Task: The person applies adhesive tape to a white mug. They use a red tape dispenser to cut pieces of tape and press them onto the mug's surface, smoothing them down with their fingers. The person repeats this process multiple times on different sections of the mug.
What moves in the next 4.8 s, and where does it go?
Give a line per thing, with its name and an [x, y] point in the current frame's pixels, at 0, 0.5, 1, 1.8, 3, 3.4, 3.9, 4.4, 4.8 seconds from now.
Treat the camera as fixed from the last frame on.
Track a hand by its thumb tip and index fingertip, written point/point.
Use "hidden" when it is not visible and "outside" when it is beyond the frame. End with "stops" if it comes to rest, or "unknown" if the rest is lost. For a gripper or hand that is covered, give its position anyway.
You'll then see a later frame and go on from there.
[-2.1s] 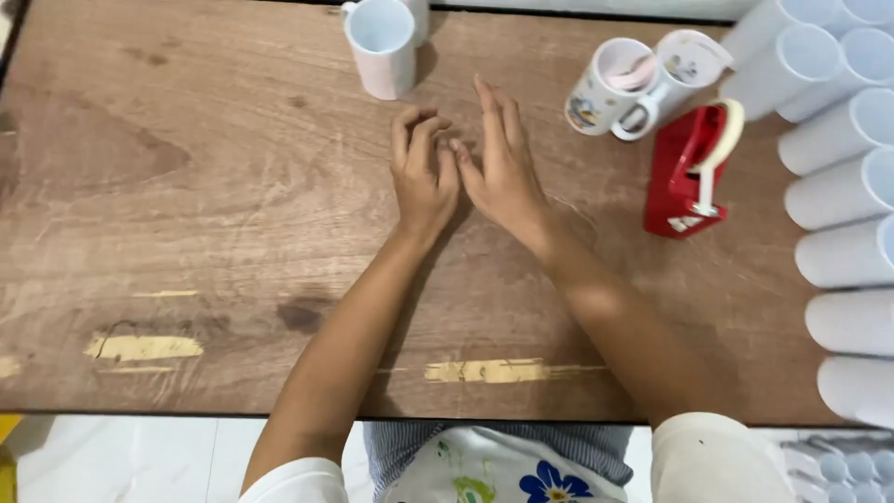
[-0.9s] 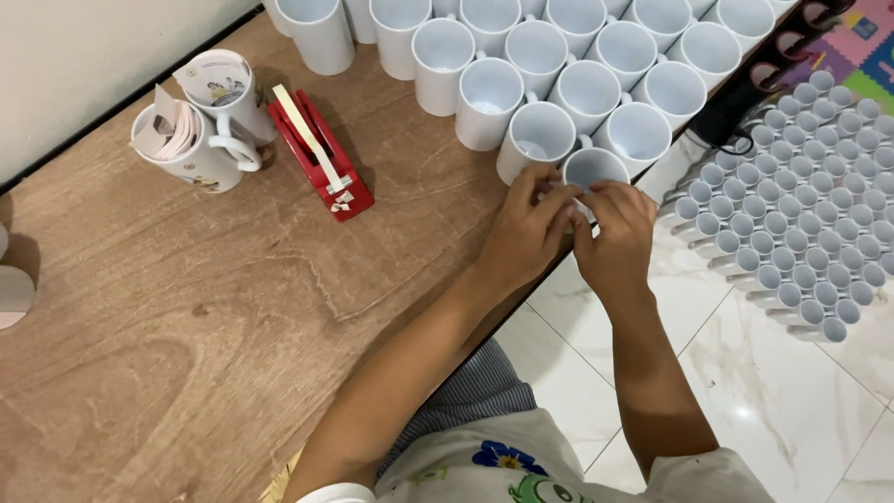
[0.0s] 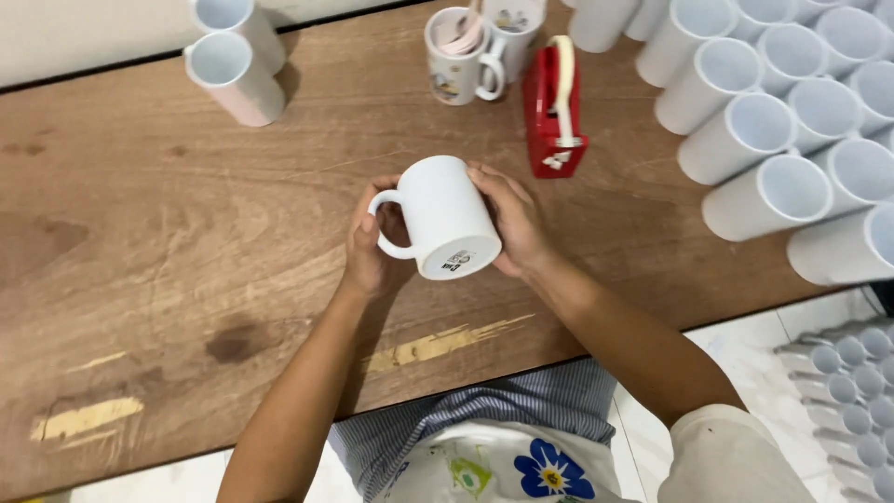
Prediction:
plain white mug: [447, 217] [371, 204] [360, 206] [355, 208] [348, 210] [344, 206] [341, 205] [336, 209] [353, 215]
pale pink transfer paper: hidden hidden hidden hidden [367, 124] [364, 196] [372, 206] [369, 213] [382, 225]
left hand: [362, 217]/[402, 178] [359, 196]/[366, 192] [376, 224]/[365, 206] [368, 220]/[370, 208] [363, 217]/[371, 206] [357, 218]/[367, 204] [366, 217]/[367, 206] [370, 238]/[330, 189] [377, 256]/[356, 213]
right hand: [476, 174]/[455, 163] [396, 236]/[426, 165] [393, 228]/[413, 177] [394, 223]/[408, 173] [393, 136]/[372, 119] [355, 253]/[348, 222] [384, 226]/[372, 189] [389, 234]/[382, 195] [403, 244]/[395, 208]

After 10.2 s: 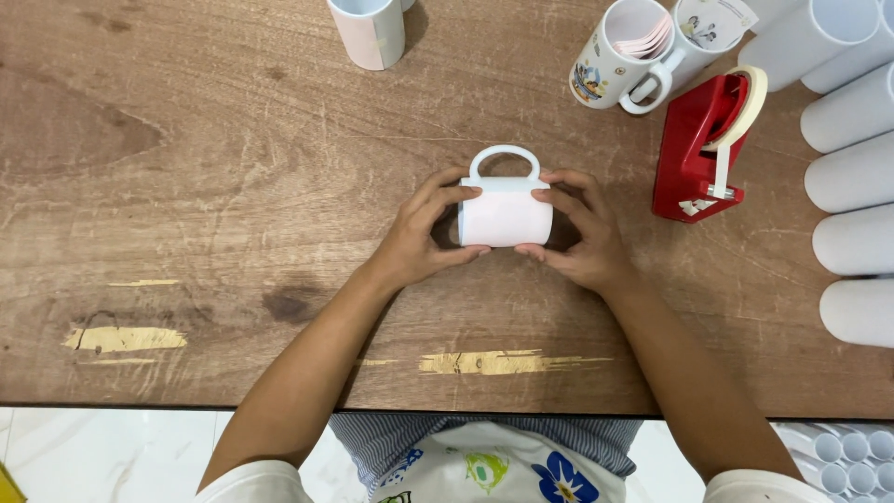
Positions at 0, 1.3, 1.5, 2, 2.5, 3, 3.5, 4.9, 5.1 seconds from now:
right hand: [517, 248]/[534, 192] [522, 251]/[535, 196] [531, 256]/[549, 189] [735, 171]/[723, 182] [721, 179]/[719, 184] [729, 189]/[732, 183] [717, 206]/[755, 200] [715, 209]/[737, 214] [717, 212]/[728, 217]

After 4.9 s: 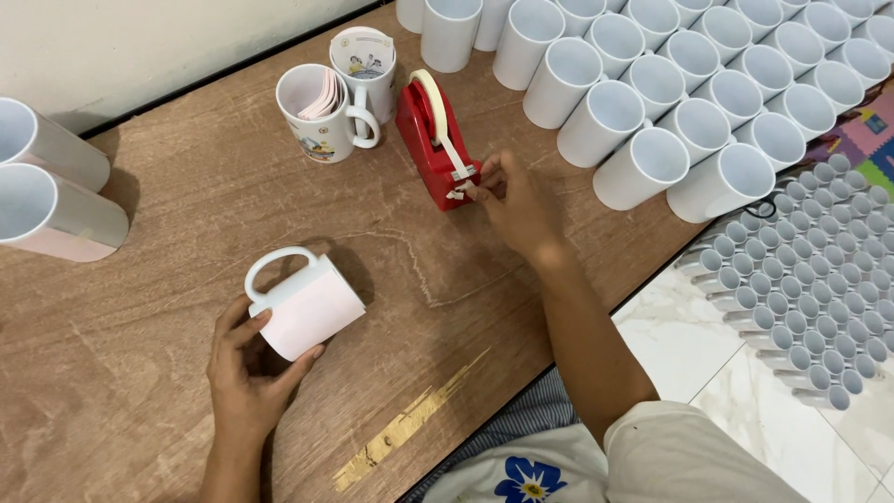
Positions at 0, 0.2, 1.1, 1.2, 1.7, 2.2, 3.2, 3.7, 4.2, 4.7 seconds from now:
small piece of tape: hidden hidden hidden [462, 181] [317, 259] [291, 285] stops
right hand: [467, 187]/[483, 181] [470, 189]/[480, 187] [472, 175]/[470, 175] [467, 174]/[465, 174] [317, 258]/[320, 253] [286, 291]/[294, 280] [285, 301]/[295, 284] [289, 286]/[327, 265] [294, 297]/[311, 270] [296, 299]/[307, 271]

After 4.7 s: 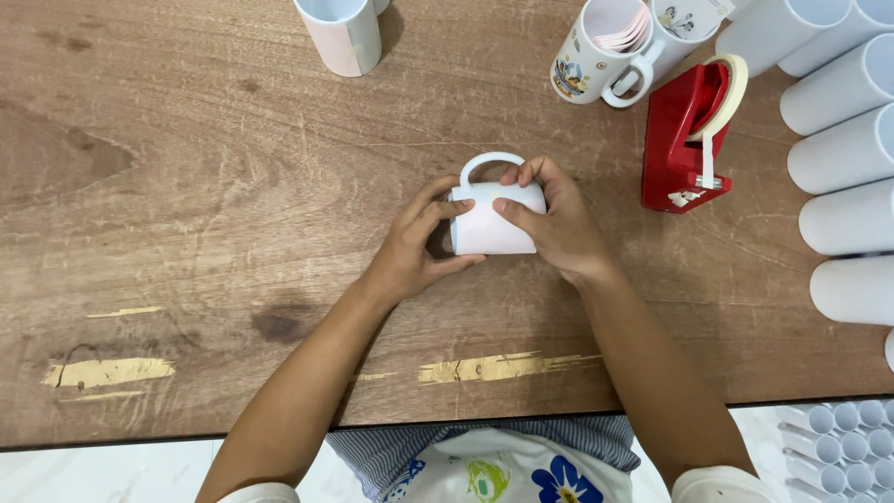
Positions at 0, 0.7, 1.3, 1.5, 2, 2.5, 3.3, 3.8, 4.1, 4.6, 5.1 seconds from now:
plain white mug: [496, 217] [497, 218] [495, 216] [495, 217] [499, 217] [501, 215] [499, 216] [498, 215] [498, 216] [494, 205] [492, 197]
pale pink transfer paper: [494, 226] [497, 228] [495, 227] [495, 228] [502, 227] [502, 225] [500, 224] [499, 224] [499, 225] [497, 212] [495, 200]
small piece of tape: [497, 196] [497, 200] [495, 197] [495, 198] [499, 197] [498, 199] [496, 204] [496, 202] [496, 203] [492, 187] [485, 170]
small piece of tape: hidden hidden hidden hidden hidden hidden hidden [705, 194] [703, 205] [635, 201] [521, 242]
left hand: [480, 257]/[473, 203] [479, 257]/[474, 204] [480, 258]/[474, 201] [480, 257]/[474, 202] [482, 259]/[473, 204] [481, 254]/[473, 201] [482, 255]/[469, 201] [481, 254]/[469, 201] [481, 256]/[469, 201] [484, 244]/[463, 184] [486, 237]/[456, 180]
right hand: [496, 207]/[519, 189] [498, 223]/[522, 186] [498, 210]/[521, 186] [504, 212]/[522, 185] [559, 208]/[566, 179] [703, 168]/[705, 174] [714, 171]/[751, 162] [695, 194]/[755, 185] [697, 212]/[753, 191] [636, 196]/[647, 190] [525, 240]/[528, 231]

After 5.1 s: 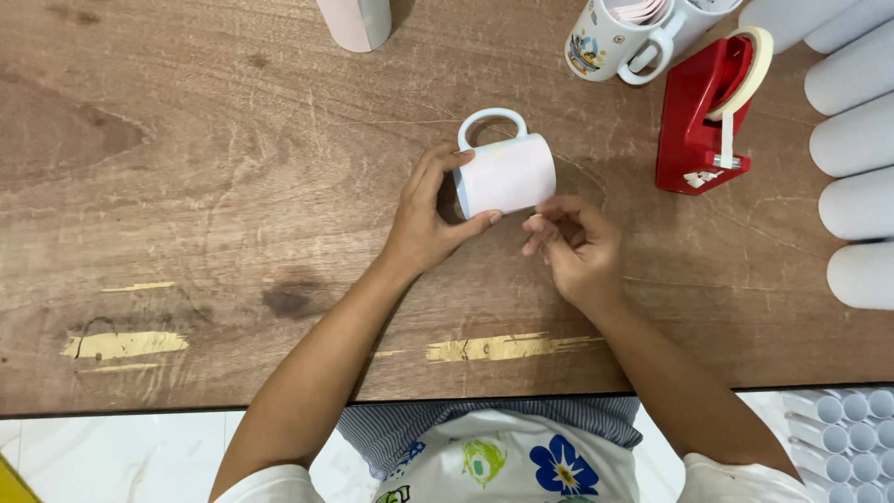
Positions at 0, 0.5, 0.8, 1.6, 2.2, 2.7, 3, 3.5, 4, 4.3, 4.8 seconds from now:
small piece of tape: [532, 221] [514, 215] [513, 216] [513, 207] hidden hidden hidden hidden hidden hidden hidden
right hand: [536, 218]/[540, 210] [522, 210]/[566, 203] [519, 209]/[568, 202] [510, 198]/[529, 200] [512, 209]/[530, 207] [515, 209]/[531, 199] [512, 212]/[533, 205] [517, 208]/[530, 197] [518, 212]/[535, 183] stops

